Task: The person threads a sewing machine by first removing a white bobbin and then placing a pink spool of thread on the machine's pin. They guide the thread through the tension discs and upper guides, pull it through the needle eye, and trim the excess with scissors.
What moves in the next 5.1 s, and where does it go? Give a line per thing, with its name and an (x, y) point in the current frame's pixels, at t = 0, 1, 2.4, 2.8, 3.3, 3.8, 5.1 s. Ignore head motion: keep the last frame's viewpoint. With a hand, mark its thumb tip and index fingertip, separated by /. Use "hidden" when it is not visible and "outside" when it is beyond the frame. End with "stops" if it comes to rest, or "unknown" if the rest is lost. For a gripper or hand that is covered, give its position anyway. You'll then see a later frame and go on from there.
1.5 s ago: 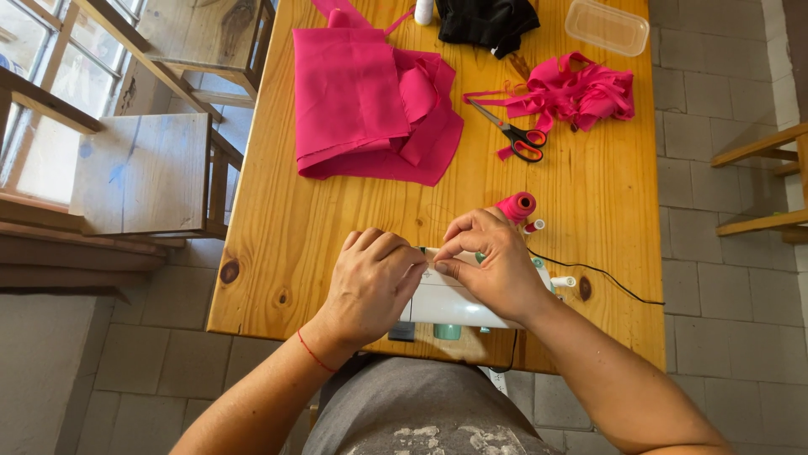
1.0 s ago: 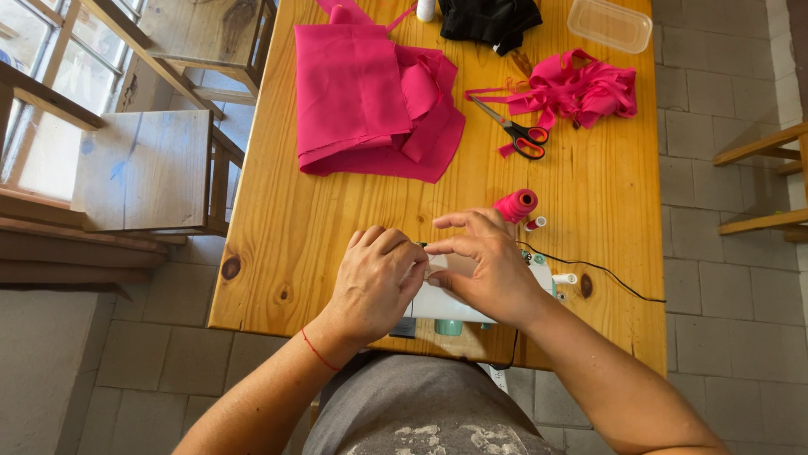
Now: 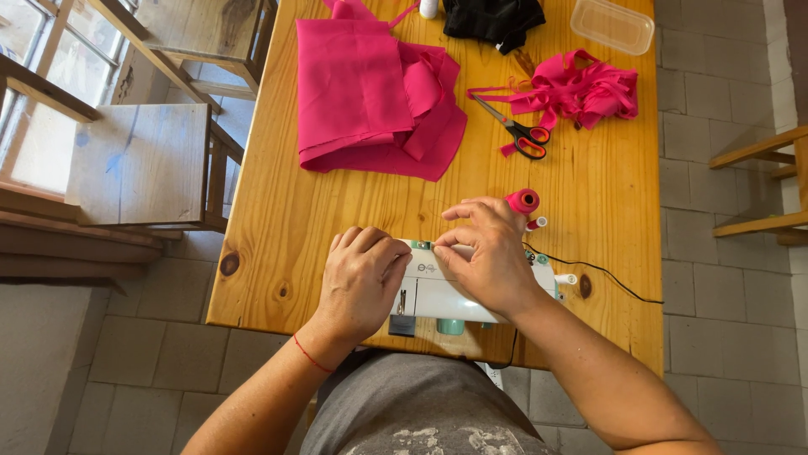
left hand: (405, 258)/(405, 259) (405, 270)/(422, 257) (411, 258)/(403, 253) (367, 239)/(365, 238) (410, 262)/(404, 264) (360, 243)/(355, 244) (307, 223)/(310, 222)
right hand: (435, 249)/(440, 251) (433, 247)/(426, 242) (439, 254)/(427, 243) (449, 251)/(439, 233) (450, 243)/(439, 226) (464, 233)/(455, 219) (449, 234)/(433, 224)

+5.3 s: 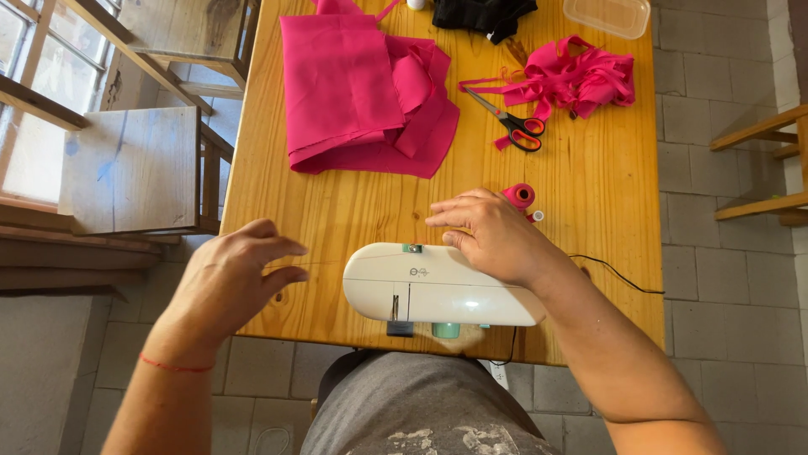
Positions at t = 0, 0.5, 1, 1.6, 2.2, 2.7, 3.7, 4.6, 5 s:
left hand: (301, 270)/(303, 255) (182, 243)/(180, 246) (134, 268)/(130, 275) (218, 276)/(204, 250) (397, 252)/(398, 255) (396, 255)/(391, 252) (389, 257)/(383, 264) (384, 259)/(382, 260) (383, 260)/(382, 260)
right hand: (444, 235)/(426, 226) (487, 213)/(470, 198) (518, 214)/(509, 180) (510, 210)/(504, 184) (510, 209)/(502, 185) (509, 209)/(502, 184) (507, 212)/(503, 183) (504, 223)/(510, 173) (506, 206)/(523, 190)

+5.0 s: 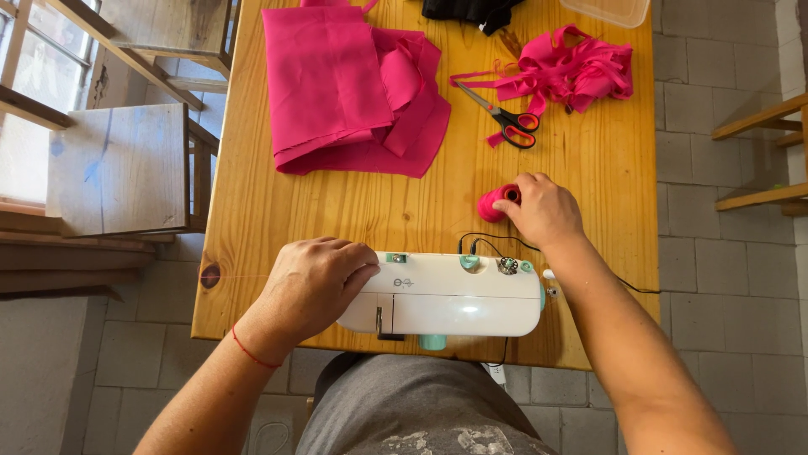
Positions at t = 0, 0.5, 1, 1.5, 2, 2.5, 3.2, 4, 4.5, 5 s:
large pink thread spool: (499, 202) (498, 202) (498, 202) (498, 202) (498, 202) (498, 202) (523, 182) (535, 171) (535, 168) (515, 181)
right hand: (500, 207)/(518, 190) (503, 214)/(509, 168) (511, 187)/(511, 185) (501, 177)/(497, 171) (477, 202)/(467, 204) (501, 226)/(506, 167) (532, 181)/(551, 159) (552, 165)/(565, 169) (566, 154)/(558, 162) (541, 157)/(542, 180)

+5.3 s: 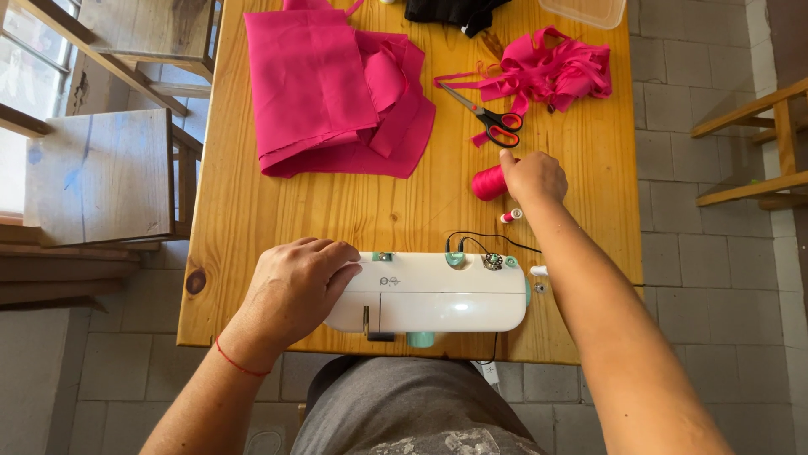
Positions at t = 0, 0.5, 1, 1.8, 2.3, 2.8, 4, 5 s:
large pink thread spool: (491, 182) (485, 181) (489, 180) (490, 183) (504, 183) (528, 172) (504, 184) (503, 185)
left hand: (351, 270)/(351, 267) (349, 269)/(350, 266) (349, 268)/(350, 267) (346, 265)/(348, 259) (343, 259)/(343, 259) (344, 262)/(343, 266) (342, 234)/(341, 237) (334, 255)/(333, 256)
right hand: (505, 150)/(518, 183) (473, 147)/(507, 182) (503, 183)/(495, 164) (503, 196)/(498, 171) (517, 168)/(518, 148) (547, 136)/(553, 162) (497, 179)/(522, 176) (496, 180)/(520, 177)

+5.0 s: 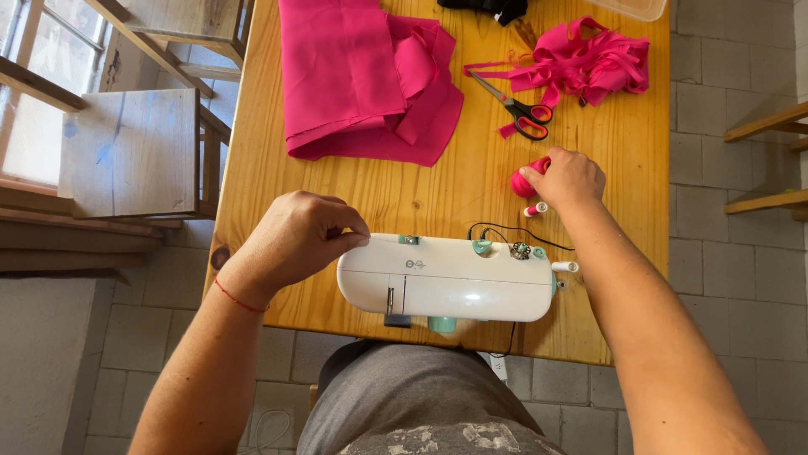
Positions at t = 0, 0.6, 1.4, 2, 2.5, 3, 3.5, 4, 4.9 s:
left hand: (361, 237)/(360, 238) (359, 231)/(362, 231) (374, 206)/(373, 205) (430, 206)/(436, 203) (480, 203)/(476, 212) (476, 223)/(479, 217) (498, 245)/(488, 259) (485, 235)/(505, 241) (461, 239)/(476, 240)
right hand: (523, 173)/(547, 170) (521, 173)/(546, 171) (444, 229)/(430, 229) (449, 233)/(454, 234) (459, 214)/(452, 202) (518, 225)/(527, 232) (537, 244)/(538, 240) (542, 237)/(540, 230) (548, 243)/(541, 237)

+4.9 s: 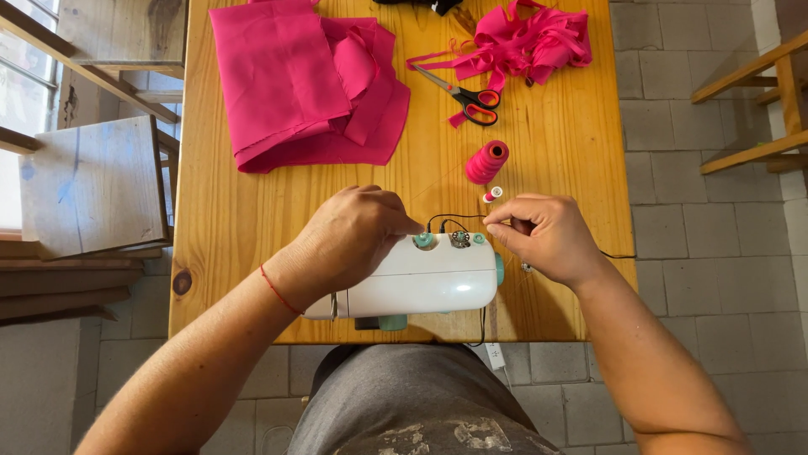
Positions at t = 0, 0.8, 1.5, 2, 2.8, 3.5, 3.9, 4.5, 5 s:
left hand: (402, 234)/(418, 233) (408, 231)/(420, 238) (406, 246)/(412, 250) (409, 250)/(409, 261) (422, 256)/(413, 257) (413, 259)/(406, 262) (411, 264)/(400, 266) (402, 270)/(393, 275) (450, 263)/(454, 268)
right hand: (493, 227)/(484, 222) (489, 237)/(487, 239) (498, 237)/(489, 235) (476, 213)/(475, 211) (477, 260)/(489, 265) (451, 218)/(459, 225) (476, 266)/(477, 271) (465, 220)/(473, 223) (464, 285)/(473, 285)

